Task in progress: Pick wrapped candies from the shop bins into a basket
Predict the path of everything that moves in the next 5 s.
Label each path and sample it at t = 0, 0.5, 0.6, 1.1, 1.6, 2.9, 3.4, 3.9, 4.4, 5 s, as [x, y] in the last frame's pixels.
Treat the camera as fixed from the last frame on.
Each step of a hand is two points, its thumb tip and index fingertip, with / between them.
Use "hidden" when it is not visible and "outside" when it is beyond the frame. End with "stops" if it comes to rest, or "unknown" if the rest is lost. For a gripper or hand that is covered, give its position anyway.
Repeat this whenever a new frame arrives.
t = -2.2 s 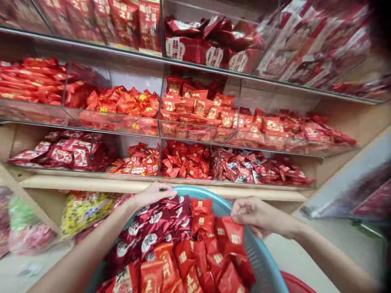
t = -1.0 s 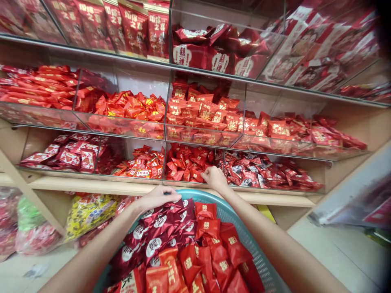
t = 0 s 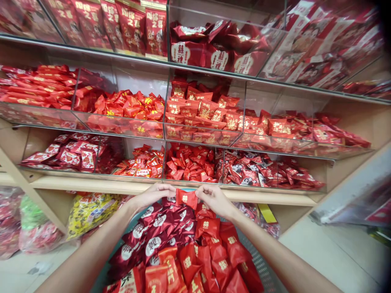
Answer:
teal plastic basket: [189, 258] [189, 259] [189, 259] [190, 259] [192, 260] [190, 257] [189, 254] [192, 260] [191, 272] [191, 259]
red candy packet with gold emblem: [187, 199] [185, 202] [185, 202] [198, 189] [238, 218] [228, 224] stops
red candy packet with gold emblem: hidden hidden hidden hidden hidden hidden [192, 176] [215, 184] outside [237, 290]
right hand: [194, 191]/[199, 200] [193, 193]/[198, 201] [194, 193]/[198, 201] [205, 184]/[209, 190] [248, 210]/[258, 221] [184, 179]/[191, 179] [196, 177]/[198, 181] [222, 182]/[224, 189] [244, 283]/[254, 292] [219, 228]/[224, 237]

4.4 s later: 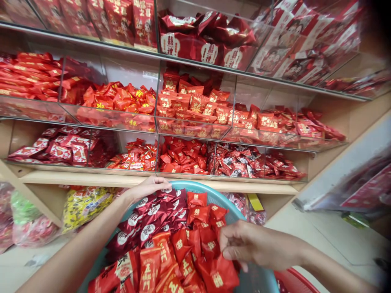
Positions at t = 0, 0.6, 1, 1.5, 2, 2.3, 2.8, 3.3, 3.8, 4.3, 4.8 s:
teal plastic basket: [182, 252] [182, 242] [179, 235] [181, 232] [181, 235] [180, 239] [182, 243] [182, 240] [179, 237] [179, 237] [183, 245]
red candy packet with gold emblem: [219, 275] [219, 263] hidden hidden hidden hidden hidden hidden hidden hidden hidden
red candy packet with gold emblem: hidden hidden hidden hidden [176, 167] [182, 162] [212, 227] [208, 253] stops
red candy packet with gold emblem: hidden hidden hidden hidden hidden hidden hidden hidden [172, 153] [175, 152] [208, 196]
right hand: [225, 256]/[233, 263] [207, 214]/[211, 221] [182, 169]/[180, 164] [180, 169]/[180, 168] [181, 168]/[183, 169] [189, 161]/[191, 164] [221, 218]/[226, 219] [222, 229]/[228, 230] [171, 156]/[174, 153] [180, 146]/[180, 148] [210, 182]/[212, 188]

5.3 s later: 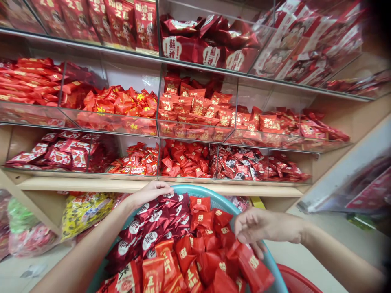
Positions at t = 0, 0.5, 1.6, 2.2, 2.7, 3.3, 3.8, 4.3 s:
teal plastic basket: [188, 255] [187, 254] [181, 248] [185, 251] [185, 252] [185, 257] [188, 257] [188, 256]
red candy packet with gold emblem: [254, 267] [232, 281] hidden hidden hidden hidden hidden hidden
red candy packet with gold emblem: hidden hidden [167, 165] [182, 165] [178, 191] [187, 188] [213, 223] [233, 241]
right hand: [241, 242]/[243, 245] [229, 275]/[233, 274] [167, 163]/[170, 159] [190, 159]/[191, 164] [185, 183]/[188, 189] [195, 182]/[198, 187] [241, 248]/[223, 233] [267, 271]/[243, 247]

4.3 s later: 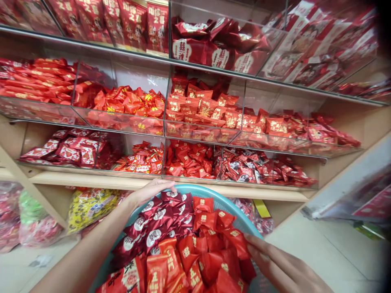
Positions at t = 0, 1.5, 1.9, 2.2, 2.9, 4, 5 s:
teal plastic basket: [191, 255] [186, 249] [190, 258] [189, 260] [190, 254] [186, 246] [190, 253]
red candy packet with gold emblem: [237, 242] [229, 247] stops
red candy packet with gold emblem: hidden [174, 167] [204, 198] [248, 254] [247, 267] hidden hidden
red candy packet with gold emblem: hidden hidden hidden hidden hidden [198, 156] [227, 207]
right hand: [271, 273]/[247, 248] [180, 164]/[181, 168] [216, 193]/[219, 197] [252, 241]/[254, 242] [256, 267]/[258, 266] [202, 161]/[200, 162] [251, 223]/[237, 212]

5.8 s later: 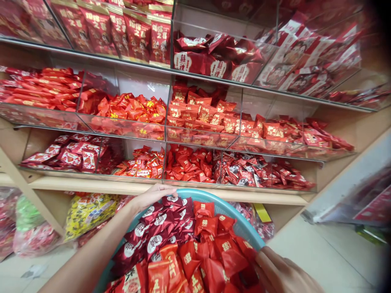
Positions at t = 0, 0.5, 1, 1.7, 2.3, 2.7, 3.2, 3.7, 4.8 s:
red candy packet with gold emblem: [238, 235] [247, 254] stops
red candy packet with gold emblem: hidden hidden [188, 174] [180, 200] [182, 201] [203, 216] [212, 245] [225, 220] [228, 214]

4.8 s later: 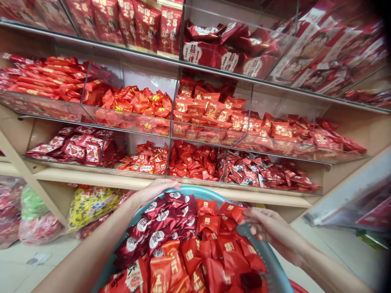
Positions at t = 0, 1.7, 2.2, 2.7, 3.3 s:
red candy packet with gold emblem: [233, 212] [221, 212] stops
red candy packet with gold emblem: hidden [208, 173] [193, 191] [182, 196] [188, 191]
left hand: [176, 183]/[181, 189] [178, 186]/[181, 191] [176, 180]/[181, 190] [178, 188]/[175, 192] [179, 194]/[175, 197]
right hand: [242, 210]/[244, 216] [212, 171]/[212, 169] [204, 189]/[207, 194] [190, 195]/[198, 204] [194, 197]/[199, 204]

